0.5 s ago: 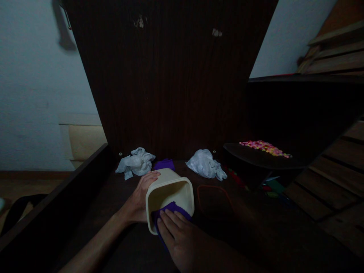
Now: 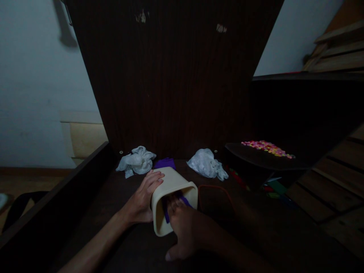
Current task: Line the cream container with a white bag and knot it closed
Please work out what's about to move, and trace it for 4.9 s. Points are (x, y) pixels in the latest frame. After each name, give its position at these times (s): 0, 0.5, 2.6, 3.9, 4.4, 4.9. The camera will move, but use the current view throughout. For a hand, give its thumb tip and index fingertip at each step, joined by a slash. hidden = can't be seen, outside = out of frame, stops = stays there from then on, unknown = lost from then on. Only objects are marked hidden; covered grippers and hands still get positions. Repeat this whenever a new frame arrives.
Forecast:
cream plastic container: (172, 197) (170, 197) (169, 198) hidden (164, 200) (170, 200)
purple cloth: (175, 204) (168, 204) hidden (152, 205) (167, 213) (174, 203)
left hand: (166, 211)/(165, 182) (164, 212)/(161, 182) (162, 208)/(157, 183) unknown
right hand: (168, 261)/(162, 204) (152, 261)/(153, 195) (152, 249)/(156, 226) (142, 229)/(139, 203) (159, 235)/(155, 219) (165, 245)/(160, 218)

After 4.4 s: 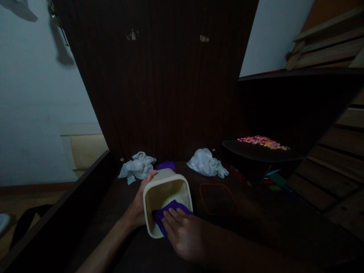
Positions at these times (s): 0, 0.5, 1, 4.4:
purple cloth: (171, 214) (177, 204) (167, 219) (178, 205)
left hand: (162, 210)/(151, 177) (166, 210)/(160, 187) (162, 208)/(156, 186) (167, 209)/(155, 178)
right hand: (165, 235)/(160, 221) (171, 245)/(165, 220) (160, 245)/(155, 223) (176, 219)/(170, 209)

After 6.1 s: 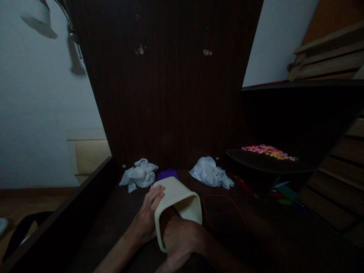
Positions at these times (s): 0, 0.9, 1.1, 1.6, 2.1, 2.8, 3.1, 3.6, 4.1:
purple cloth: (177, 215) (175, 212) (174, 212) (179, 218) (169, 220) (171, 217) (172, 216) (176, 215) (170, 221)
right hand: (151, 244)/(154, 220) (156, 226)/(153, 216) (156, 230)/(153, 221) (175, 227)/(169, 216) (159, 241)/(154, 227) (154, 219)/(148, 209) (159, 231)/(153, 220) (173, 222)/(167, 212) (163, 241)/(157, 232)

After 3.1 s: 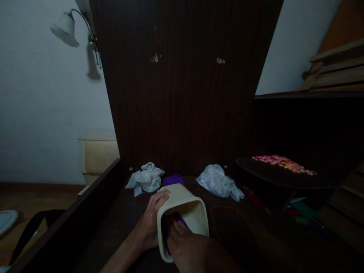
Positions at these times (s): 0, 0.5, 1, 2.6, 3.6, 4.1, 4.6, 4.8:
cream plastic container: (180, 217) (181, 219) (179, 216) (176, 207) (182, 215) (176, 216) (180, 218) (179, 218)
purple cloth: (177, 224) (182, 224) (175, 230) hidden (183, 220) (174, 231) stops
left hand: (172, 226)/(169, 198) (175, 232)/(172, 201) (173, 230)/(168, 197) (158, 214)/(152, 197) (175, 226)/(167, 196) (169, 223)/(162, 197) (171, 225)/(166, 201) (170, 225)/(165, 201)
right hand: (163, 240)/(158, 228) (178, 232)/(172, 220) (167, 252)/(161, 241) unknown

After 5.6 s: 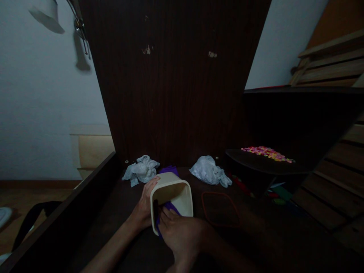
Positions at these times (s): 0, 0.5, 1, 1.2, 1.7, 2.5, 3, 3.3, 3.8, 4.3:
purple cloth: (167, 212) (164, 211) (181, 206) (184, 205) (184, 206) (177, 203) (171, 219) (180, 214) (169, 217) (181, 202)
left hand: (164, 207)/(157, 184) (159, 205)/(148, 184) (165, 204)/(153, 182) (168, 210)/(156, 182) (170, 219)/(157, 181) (170, 213)/(165, 189) (168, 212)/(161, 187) (170, 215)/(165, 189) (165, 211)/(161, 188) (170, 213)/(165, 190)
right hand: (158, 234)/(156, 214) (151, 239)/(153, 210) (175, 225)/(170, 210) (180, 225)/(175, 212) (181, 224)/(178, 213) outside/(163, 213) (162, 241)/(154, 220) outside/(170, 214) (155, 244)/(155, 219) (160, 257)/(163, 215)

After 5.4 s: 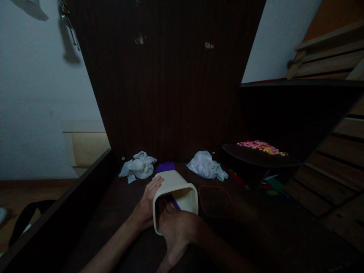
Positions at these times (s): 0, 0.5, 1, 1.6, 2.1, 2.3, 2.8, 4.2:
cream plastic container: (174, 199) (173, 198) (169, 189) (169, 192) (169, 196) (171, 197) (173, 199) (175, 199)
purple cloth: (173, 203) (175, 213) (164, 205) (178, 202) (177, 204) (178, 205) (181, 206) (182, 201)
left hand: (165, 206)/(161, 186) (164, 205)/(160, 184) (156, 198)/(147, 184) (160, 198)/(147, 178) (163, 203)/(152, 179) (162, 200)/(154, 179) (166, 204)/(160, 181) (167, 206)/(164, 184)
right hand: (148, 252)/(154, 216) (164, 259)/(168, 213) (153, 225)/(148, 200) (171, 219)/(166, 208) (173, 220)/(168, 210) (173, 220)/(169, 210) (177, 221)/(170, 210) (161, 238)/(164, 203)

